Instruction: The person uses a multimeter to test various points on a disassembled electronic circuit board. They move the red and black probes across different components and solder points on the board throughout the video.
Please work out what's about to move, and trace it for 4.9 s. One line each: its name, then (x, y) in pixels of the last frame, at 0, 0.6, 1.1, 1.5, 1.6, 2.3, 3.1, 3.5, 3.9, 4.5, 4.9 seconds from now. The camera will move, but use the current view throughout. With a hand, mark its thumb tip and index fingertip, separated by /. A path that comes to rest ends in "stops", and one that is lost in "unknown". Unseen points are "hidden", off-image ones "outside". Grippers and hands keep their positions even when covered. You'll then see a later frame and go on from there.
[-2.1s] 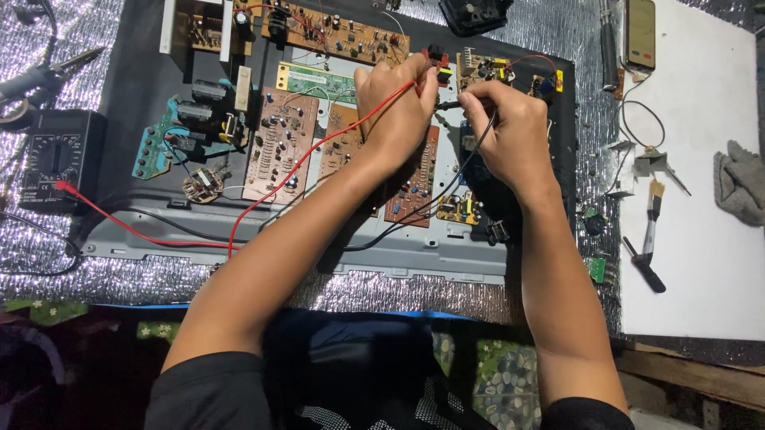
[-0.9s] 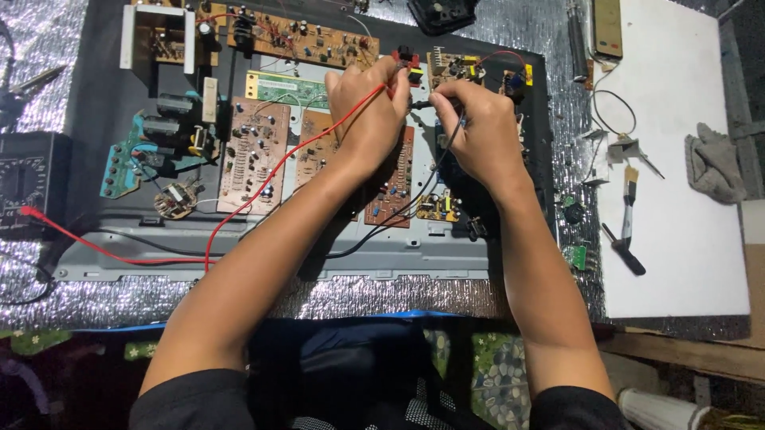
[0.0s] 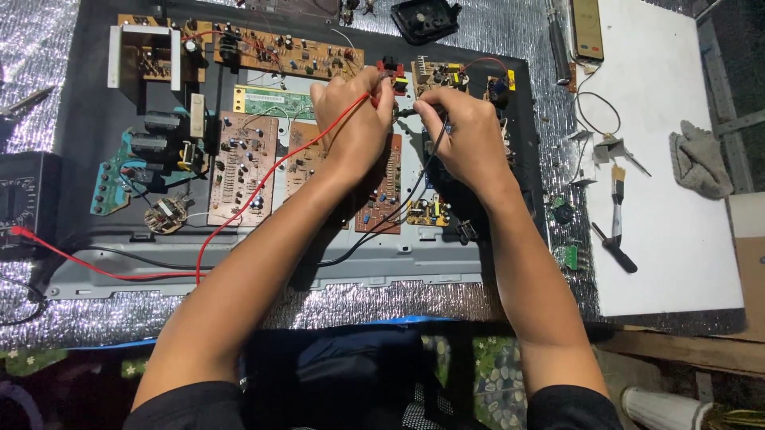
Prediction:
red multimeter probe: (372, 98) (363, 92) (342, 88) (301, 85) (296, 86) (282, 93) (295, 181) (306, 205) (319, 221) (335, 228) (335, 231)
black multimeter probe: (409, 112) (409, 110) (406, 108) (388, 101) (378, 102) (344, 96) (429, 184) (411, 205) (399, 215) (400, 223) (401, 222)
left hand: (385, 79)/(382, 98) (376, 71)/(368, 99) (357, 63)/(356, 92) (314, 57)/(304, 93) (309, 60)/(304, 94) (300, 73)/(292, 99) (323, 147)/(311, 180) (327, 166)/(317, 204) (342, 184)/(330, 220) (356, 197)/(340, 231) (355, 200)/(340, 235)
right hand: (417, 105)/(417, 104) (417, 103)/(417, 102) (416, 100)/(413, 99) (396, 96)/(397, 97) (386, 93)/(385, 92) (347, 85)/(348, 89) (443, 190)/(436, 189) (421, 211)/(421, 205) (410, 218)/(407, 214) (413, 226)/(410, 223) (416, 225)/(412, 223)

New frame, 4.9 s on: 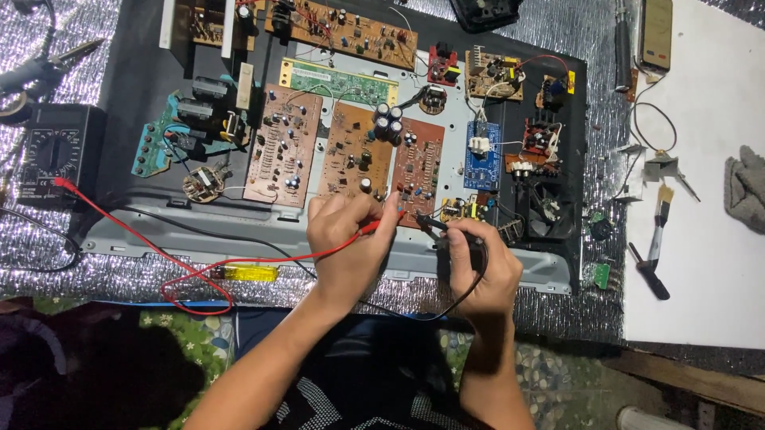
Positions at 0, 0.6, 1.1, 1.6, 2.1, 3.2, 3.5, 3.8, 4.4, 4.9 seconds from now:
red multimeter probe: (373, 226) (371, 227) (373, 227) (375, 227) (374, 229) (379, 219) (380, 220) (380, 220) (364, 209) (368, 217)
black multimeter probe: (440, 225) (437, 224) (437, 224) (439, 223) (438, 224) (440, 213) (442, 213) (442, 215) (442, 201) (423, 200)
left hand: (397, 196)/(378, 231) (396, 197)/(377, 230) (396, 197)/(378, 230) (396, 198)/(378, 230) (396, 199)/(380, 229) (398, 187)/(385, 220) (399, 190)/(386, 221) (398, 189)/(386, 220) (387, 174)/(374, 207) (388, 186)/(375, 217)
right hand: (455, 230)/(451, 227) (450, 229)/(448, 225) (453, 227)/(449, 226) (453, 228)/(449, 226) (452, 228)/(448, 225) (455, 220)/(452, 216) (456, 220)/(453, 217) (456, 220)/(451, 217) (458, 206)/(452, 202) (436, 205)/(433, 202)

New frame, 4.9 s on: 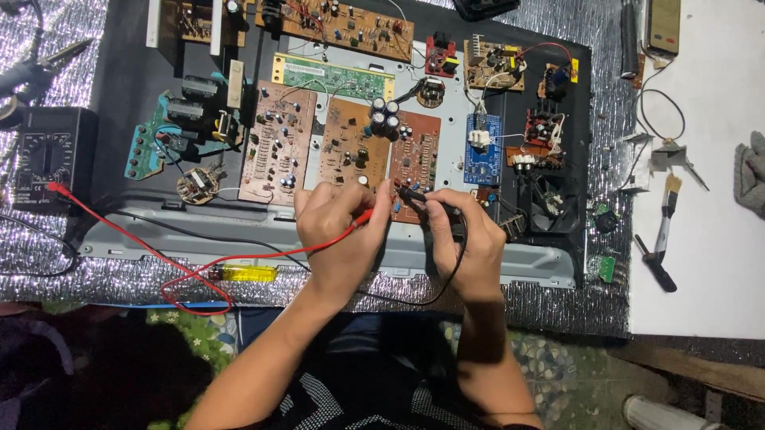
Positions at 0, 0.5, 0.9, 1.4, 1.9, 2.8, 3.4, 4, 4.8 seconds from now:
red multimeter probe: (365, 216) (365, 213) (365, 214) (363, 214) (362, 197) (372, 193) (366, 193) (362, 189) (358, 181)
black multimeter probe: (421, 197) (422, 196) (421, 196) (419, 196) (437, 187) (435, 185) (428, 172) stops
left hand: (385, 184)/(371, 216) (383, 180)/(373, 213) (382, 180)/(372, 214) (381, 180)/(372, 214) (382, 158)/(371, 196) (394, 161)/(378, 195) (389, 160)/(372, 193) (387, 158)/(369, 185) (378, 152)/(366, 183)
right hand: (434, 202)/(431, 199) (433, 203)/(430, 200) (434, 202)/(431, 199) (433, 202)/(430, 199) (456, 190)/(452, 188) (452, 186)/(446, 183) (440, 165)/(440, 166) (437, 157)/(437, 160) (444, 155)/(443, 158)

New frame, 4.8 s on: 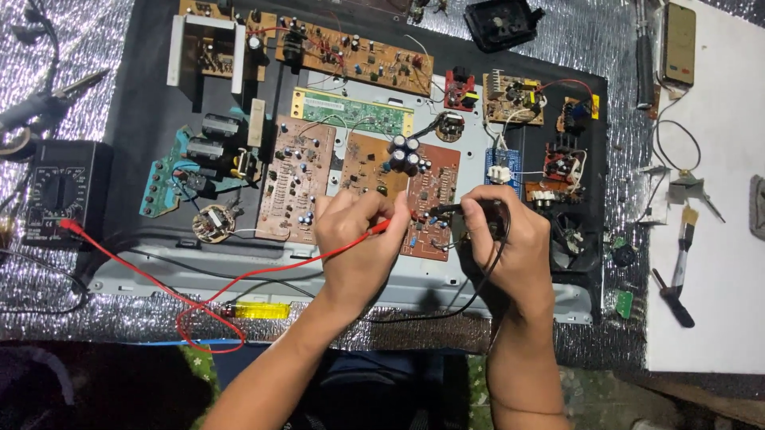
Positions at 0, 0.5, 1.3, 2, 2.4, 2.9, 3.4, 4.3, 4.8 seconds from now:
left hand: (402, 196)/(390, 228) (421, 197)/(398, 224) (401, 181)/(391, 223) (408, 184)/(394, 223) (404, 185)/(392, 224) (402, 186)/(393, 227) (402, 186)/(395, 227) (412, 185)/(400, 222) (408, 183)/(397, 221)

